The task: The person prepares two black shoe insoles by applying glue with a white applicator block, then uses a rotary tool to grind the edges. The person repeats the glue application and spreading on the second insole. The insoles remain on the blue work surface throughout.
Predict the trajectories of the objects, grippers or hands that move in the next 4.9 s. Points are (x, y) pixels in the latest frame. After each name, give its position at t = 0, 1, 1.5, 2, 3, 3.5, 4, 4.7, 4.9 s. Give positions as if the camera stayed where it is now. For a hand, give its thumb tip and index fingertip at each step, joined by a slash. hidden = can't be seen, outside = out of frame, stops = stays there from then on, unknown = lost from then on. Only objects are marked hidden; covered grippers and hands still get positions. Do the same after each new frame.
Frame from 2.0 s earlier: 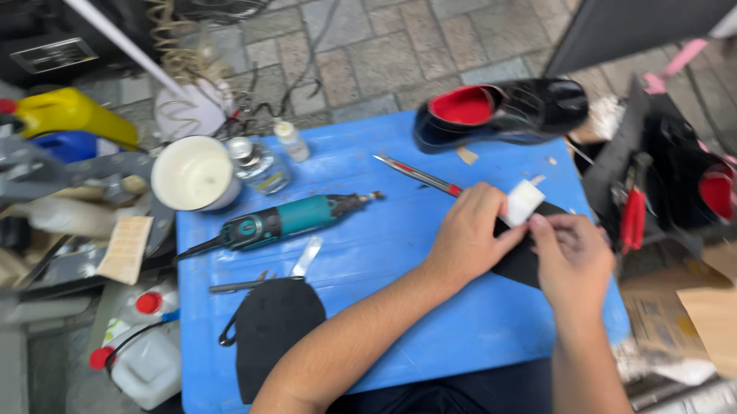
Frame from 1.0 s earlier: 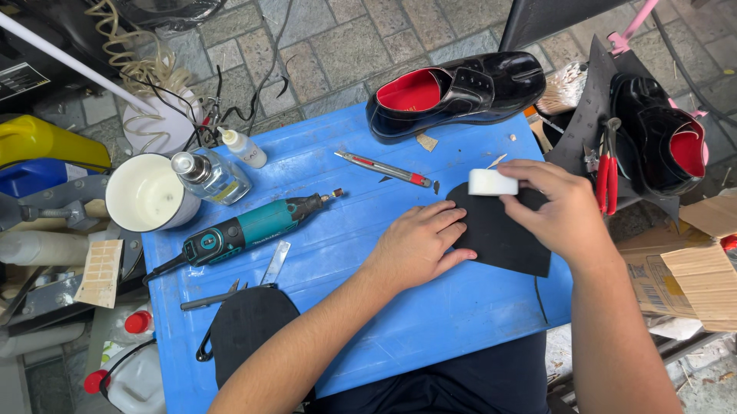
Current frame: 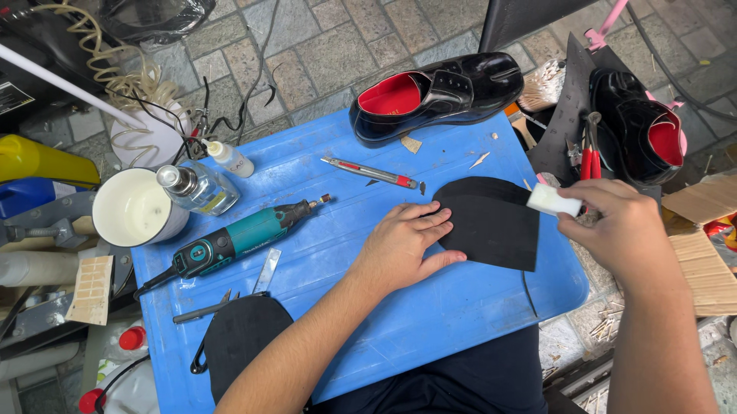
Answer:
white sponge applicator block: (554, 202) (495, 196) (549, 201) (468, 196) (466, 205) (508, 211) (562, 231) (485, 227) (540, 230)
black rounded sole piece: (488, 223) (486, 221) (492, 220) (494, 210) (501, 208) (501, 207) (503, 213) (504, 201) (504, 199)
left hand: (462, 262)/(447, 229) (462, 272)/(449, 239) (461, 276)/(453, 231) (476, 286)/(461, 229) (468, 282)/(461, 243) (469, 278)/(458, 238) (440, 247)/(455, 225) (424, 210)/(452, 199) (427, 212)/(452, 199)
right hand: (561, 216)/(566, 191) (506, 211)/(504, 186) (555, 218)/(564, 193) (480, 211)/(475, 187) (477, 221)/(475, 196) (520, 230)/(516, 205) (571, 248)/(576, 224) (497, 244)/(493, 219) (550, 248)/(547, 224)

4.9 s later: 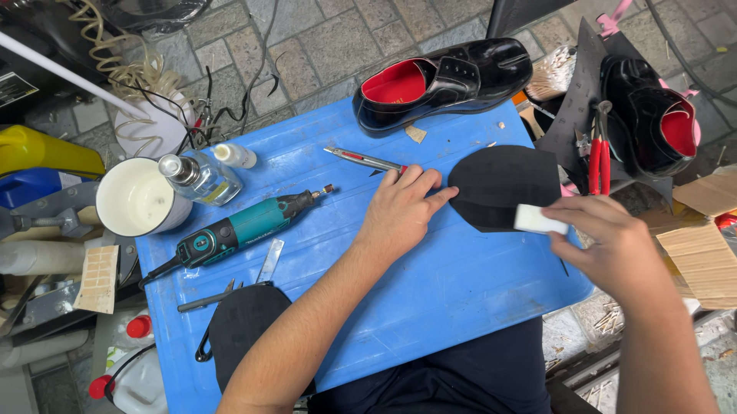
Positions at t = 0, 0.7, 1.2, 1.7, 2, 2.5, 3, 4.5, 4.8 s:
white sponge applicator block: (541, 220) (493, 211) (555, 210) (586, 222) (539, 218) (589, 219) (568, 215) (560, 204) (557, 187)
left hand: (428, 203)/(453, 189) (423, 206)/(456, 193) (424, 208)/(455, 194) (424, 207)/(454, 193) (425, 209)/(454, 194) (426, 209)/(455, 194) (423, 208)/(453, 191) (426, 204)/(454, 190) (437, 217)/(457, 203)
right hand: (551, 238)/(549, 213) (509, 227)/(500, 202) (565, 228)/(565, 202) (600, 235)/(593, 212) (553, 236)/(551, 211) (591, 230)/(588, 210) (575, 230)/(571, 209) (567, 218)/(562, 196) (569, 204)/(571, 180)

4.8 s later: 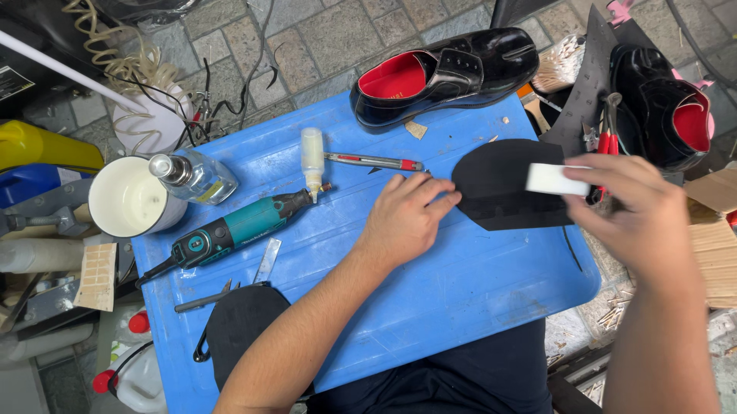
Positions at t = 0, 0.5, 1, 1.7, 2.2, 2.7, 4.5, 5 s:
white sponge applicator block: (557, 179) (472, 181) (605, 183) (558, 170) (588, 178) (506, 157) (438, 231) (438, 231)
black rounded sole piece: (511, 184) (514, 184) (520, 192) (521, 193) (520, 194) (522, 198) (520, 199) (668, 214)
black rounded sole piece: (252, 339) (252, 339) (252, 339) (252, 339) (252, 339) (252, 339) (244, 293) hidden
left hand: (434, 211)/(455, 196) (449, 224)/(461, 211) (444, 219)/(461, 202) (451, 221)/(461, 202) (450, 222)/(459, 200) (453, 223)/(462, 203) (235, 281)/(225, 268) unknown
right hand: (570, 197)/(573, 172) (484, 196)/(485, 153) (607, 191)/(625, 160) (559, 186)/(575, 150) (594, 190)/(613, 154) (519, 173)/(528, 131) (591, 200)/(580, 196) (711, 241)/(708, 239)

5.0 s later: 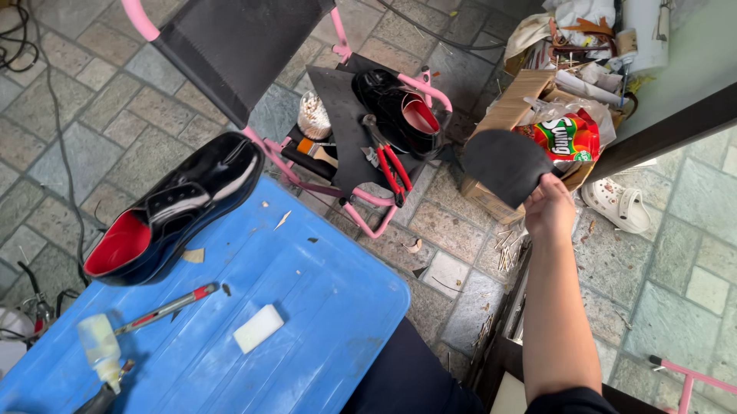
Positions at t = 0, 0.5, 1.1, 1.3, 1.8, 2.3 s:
white sponge applicator block: (258, 328) (258, 328) (258, 328) (258, 328) (284, 324) (278, 252)
black rounded sole piece: (507, 167) (537, 154) (542, 155) (553, 187) hidden hidden
black rounded sole piece: hidden hidden outside (227, 391) (259, 359) (292, 299)
right hand: (545, 172)/(543, 171) (558, 173)/(555, 172) (556, 186)/(587, 188) (550, 210)/(560, 206) (333, 310)/(326, 283) (325, 237)/(315, 222)

